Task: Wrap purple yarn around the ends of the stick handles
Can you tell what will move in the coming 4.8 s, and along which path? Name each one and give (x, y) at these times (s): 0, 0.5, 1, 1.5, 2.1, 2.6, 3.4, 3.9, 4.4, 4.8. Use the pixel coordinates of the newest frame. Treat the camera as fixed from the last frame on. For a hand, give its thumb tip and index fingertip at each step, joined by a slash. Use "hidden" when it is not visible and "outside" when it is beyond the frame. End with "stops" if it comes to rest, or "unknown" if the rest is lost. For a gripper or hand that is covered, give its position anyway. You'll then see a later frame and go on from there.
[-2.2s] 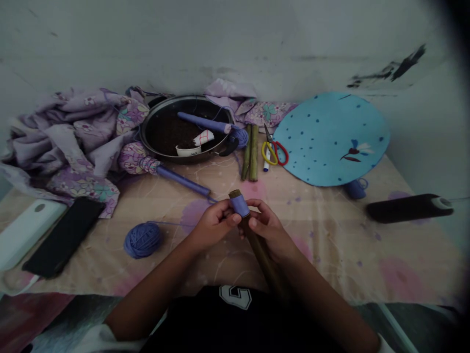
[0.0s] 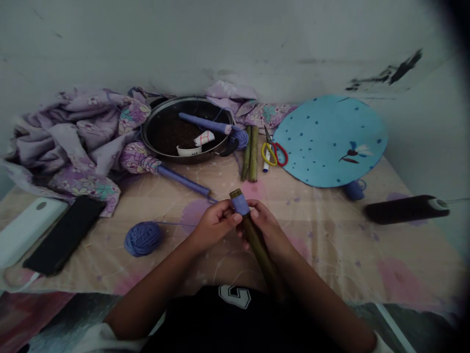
left hand: (243, 216)/(244, 210) (240, 214)/(242, 213) (241, 213)/(240, 211) (239, 214)/(242, 213) (240, 213)/(241, 213) (240, 211)/(241, 210) (243, 210)/(243, 213) (247, 217)/(241, 217) (239, 213)/(232, 216) (236, 210)/(230, 218)
right hand: (249, 213)/(245, 207) (250, 218)/(244, 214) (246, 220)/(248, 211) (251, 219)/(245, 207) (249, 212)/(242, 209) (248, 214)/(246, 210) (245, 209)/(246, 216) (248, 208)/(248, 218) (245, 213)/(250, 214) (245, 213)/(253, 213)

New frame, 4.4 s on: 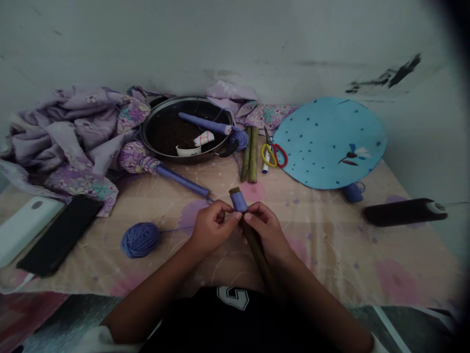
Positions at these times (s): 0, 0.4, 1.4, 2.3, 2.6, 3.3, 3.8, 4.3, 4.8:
left hand: (238, 214)/(231, 218) (235, 212)/(229, 219) (240, 217)/(239, 214) (239, 215)/(236, 224) (239, 214)/(235, 223) (239, 216)/(240, 221) (244, 218)/(243, 219) (242, 215)/(239, 213) (244, 223)/(245, 219)
right hand: (244, 215)/(249, 215) (244, 214)/(252, 214) (246, 220)/(242, 219) (246, 210)/(242, 221) (246, 210)/(243, 220) (246, 210)/(241, 221) (244, 210)/(241, 222) (246, 217)/(243, 219) (249, 213)/(239, 222)

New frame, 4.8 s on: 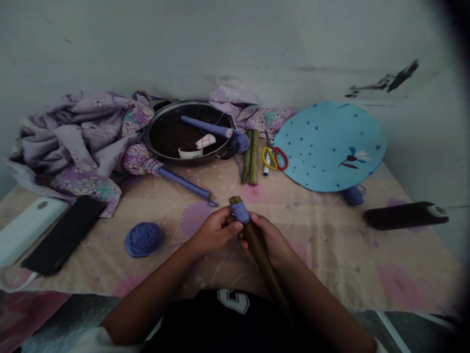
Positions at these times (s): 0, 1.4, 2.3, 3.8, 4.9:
left hand: (244, 225)/(245, 221) (242, 218)/(243, 214) (234, 213)/(232, 217) (237, 220)/(245, 214) (238, 220)/(238, 216)
right hand: (249, 215)/(240, 223) (246, 222)/(243, 219) (240, 222)/(245, 214) (250, 219)/(238, 227) (244, 227)/(241, 222)

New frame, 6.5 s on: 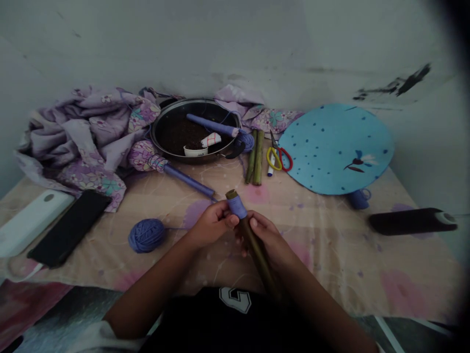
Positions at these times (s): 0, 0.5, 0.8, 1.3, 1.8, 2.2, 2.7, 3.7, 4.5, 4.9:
left hand: (240, 220)/(240, 217) (239, 220)/(246, 215) (240, 219)/(244, 215) (242, 222)/(249, 215) (247, 220)/(245, 220) (247, 221)/(245, 221) (248, 220)/(244, 222) (246, 218)/(244, 223) (247, 219)/(246, 218) (251, 232)/(244, 223)
right hand: (251, 222)/(242, 223) (251, 220)/(243, 229) (254, 218)/(241, 223) (253, 222)/(242, 228) (252, 218)/(243, 232) (251, 215)/(242, 235) (247, 221)/(249, 227) (250, 215)/(249, 226) (253, 218)/(245, 226) (253, 217)/(246, 239)

